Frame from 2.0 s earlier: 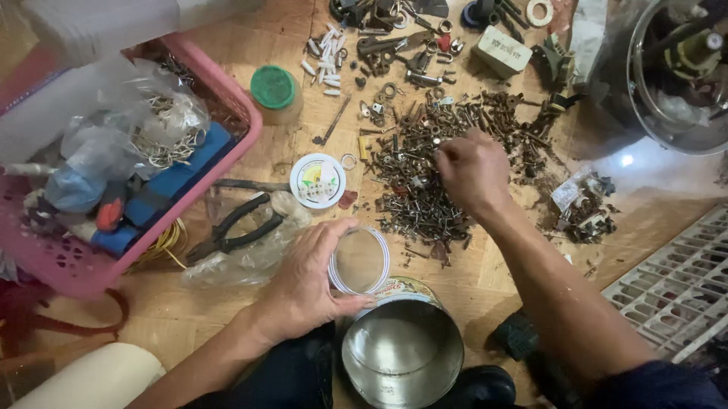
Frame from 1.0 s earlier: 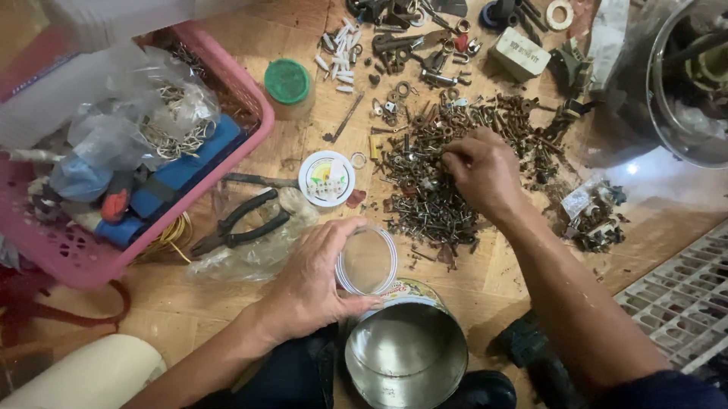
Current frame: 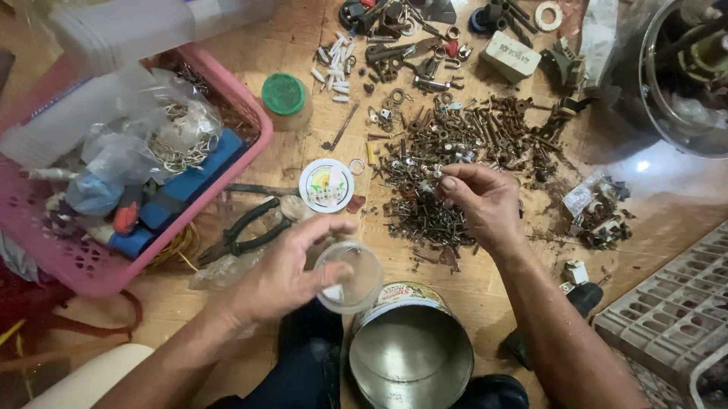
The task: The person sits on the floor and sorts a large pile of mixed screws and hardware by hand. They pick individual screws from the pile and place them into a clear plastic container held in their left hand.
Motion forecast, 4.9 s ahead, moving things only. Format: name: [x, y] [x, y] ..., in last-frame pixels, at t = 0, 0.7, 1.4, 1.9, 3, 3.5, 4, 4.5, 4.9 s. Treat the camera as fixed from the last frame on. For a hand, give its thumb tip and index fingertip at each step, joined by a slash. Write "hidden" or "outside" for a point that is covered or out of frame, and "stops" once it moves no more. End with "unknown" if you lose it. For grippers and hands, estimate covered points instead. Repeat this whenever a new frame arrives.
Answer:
dark metal washer: [438, 175] [430, 180] [424, 179] [424, 182] [427, 186] [422, 185] [417, 182] [419, 185] [422, 186]
left hand: [353, 275]/[357, 229] [426, 179]/[431, 168] [416, 173]/[424, 166] [416, 176]/[419, 170] [417, 186]/[422, 182] stops
right hand: [444, 178]/[445, 165] [434, 186]/[432, 186] [443, 177]/[433, 180] [437, 183]/[429, 181] [435, 185]/[437, 180] [424, 188]/[432, 176] [420, 189]/[424, 173] [428, 190]/[429, 177] [423, 196]/[426, 186]

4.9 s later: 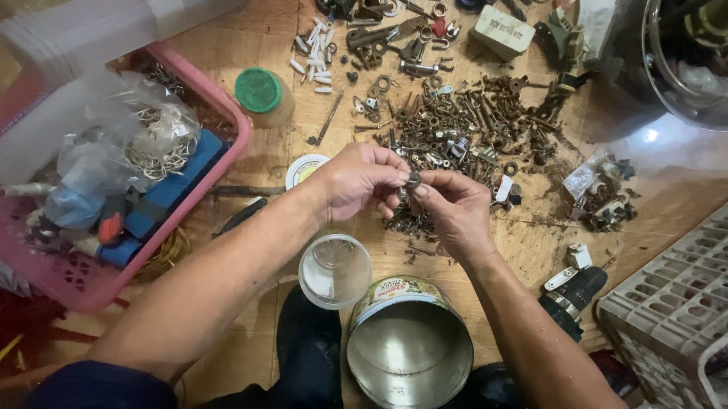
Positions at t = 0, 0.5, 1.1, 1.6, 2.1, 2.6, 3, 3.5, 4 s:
left hand: [406, 180]/[409, 177] [399, 174]/[403, 171] [408, 182]/[410, 177] [407, 180]/[409, 179] [410, 183]/[410, 187] [406, 183]/[404, 192] [406, 177]/[409, 177] stops

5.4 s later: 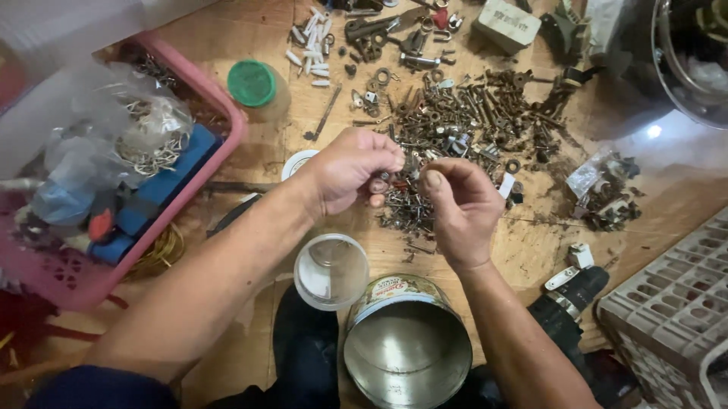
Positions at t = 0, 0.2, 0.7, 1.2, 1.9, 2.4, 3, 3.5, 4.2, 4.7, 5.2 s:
dark metal washer: [423, 169] [418, 168] [417, 168] [410, 161] [425, 173] [420, 171] [422, 165] [445, 163] [511, 157] [494, 154] [495, 153]
small bunch of silver screws: [384, 176] [393, 182] [392, 178] [386, 172] [395, 187] [395, 188] hidden hidden hidden hidden hidden
left hand: [402, 164]/[400, 166] [409, 170]/[410, 170] [411, 168]/[412, 173] [400, 159]/[402, 163] [417, 173]/[420, 174] [417, 174]/[422, 173] [423, 173]/[427, 169] [437, 169]/[441, 166] [503, 159]/[504, 154] [498, 156]/[487, 164] [461, 148]/[456, 151]
right hand: [429, 171]/[430, 168] [423, 174]/[420, 170] [423, 176]/[424, 172] [425, 178]/[429, 169] [434, 167]/[429, 167] [422, 174]/[431, 165] [420, 175]/[425, 163] [449, 170]/[459, 163] [516, 165]/[524, 159] [493, 162]/[498, 156] [503, 159]/[503, 154]

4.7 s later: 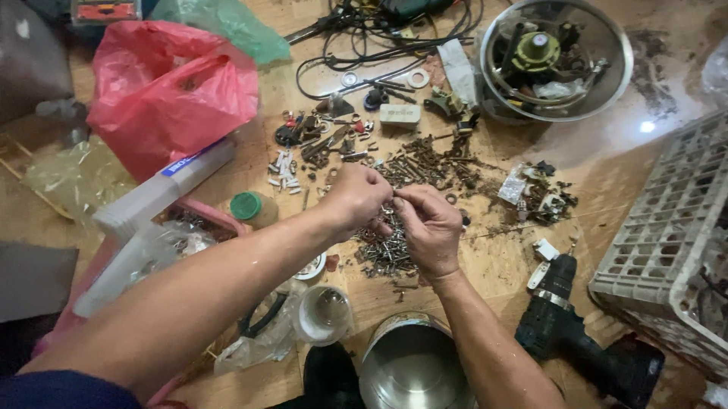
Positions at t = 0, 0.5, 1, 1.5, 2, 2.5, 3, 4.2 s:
dark metal washer: [394, 193] [407, 193] [410, 194] [424, 193] [415, 200] [458, 208] [468, 226] [454, 226]
left hand: [395, 193]/[393, 200] [381, 197]/[379, 200] [382, 210]/[385, 209] [384, 212]/[385, 216] [383, 218]/[385, 222] stops
right hand: [397, 198]/[397, 193] [413, 195]/[414, 192] [410, 202]/[418, 185] [432, 193]/[428, 189] [417, 202]/[423, 196] [451, 215]/[461, 198] [472, 230]/[476, 220] [455, 230]/[456, 225]

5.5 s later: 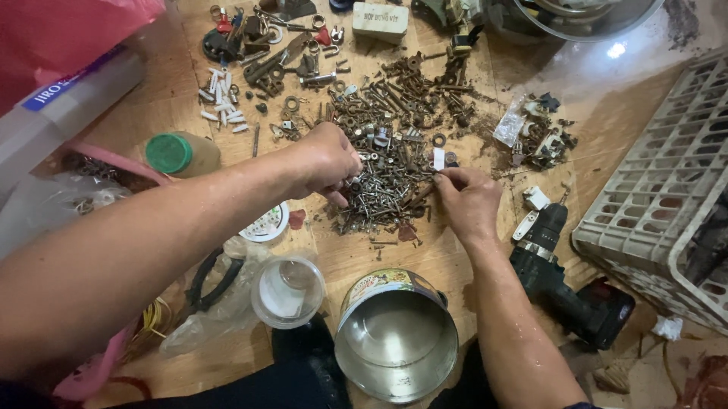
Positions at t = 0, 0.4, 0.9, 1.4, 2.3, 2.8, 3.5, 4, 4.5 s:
dark metal washer: [438, 173] [442, 170] [424, 179] [408, 174] [448, 214] [460, 241] stops
small bunch of silver screws: hidden hidden [368, 181] [366, 184] hidden hidden [359, 200] [346, 206] [286, 275]
left hand: [358, 169]/[358, 173] [360, 168]/[360, 174] [378, 170]/[378, 172] [374, 170]/[377, 173] [383, 178]/[380, 183] [360, 188]/[363, 191] [364, 185]/[365, 190] [356, 187]/[358, 194] [291, 259]/[297, 261]
right hand: [437, 180]/[440, 172] [441, 175]/[446, 168] [426, 181]/[429, 176] [409, 177]/[412, 173] [450, 218]/[453, 226] [466, 238]/[463, 234] [439, 204]/[445, 191] [361, 195]/[362, 181] [355, 202]/[351, 192]

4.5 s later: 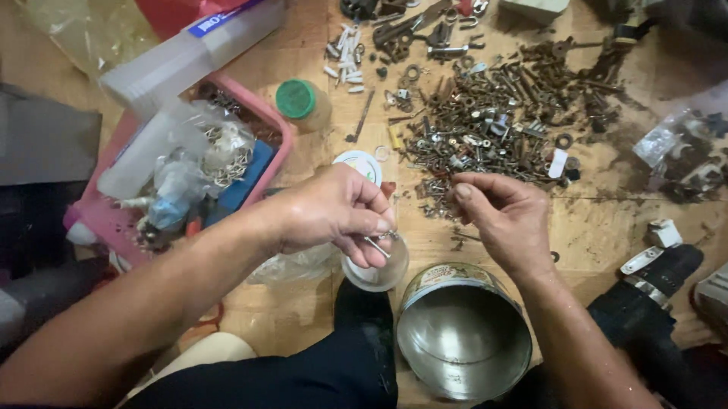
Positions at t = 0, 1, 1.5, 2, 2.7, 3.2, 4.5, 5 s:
clear plastic container: [375, 261] [375, 261] [375, 261] [390, 258] [396, 243] [381, 247] [376, 255] [372, 254]
left hand: [388, 229]/[391, 233] [373, 254]/[380, 261] [370, 245]/[376, 236] [392, 290]/[386, 216] [385, 276]/[388, 210] [373, 281]/[371, 214] [371, 289]/[365, 226] [366, 289]/[360, 225]
right hand: [458, 189]/[456, 177] [490, 169]/[492, 157] [452, 194]/[462, 188] [466, 189]/[467, 197] [434, 195]/[437, 195] [447, 194]/[451, 193] [407, 229]/[395, 217] [382, 183]/[387, 182]

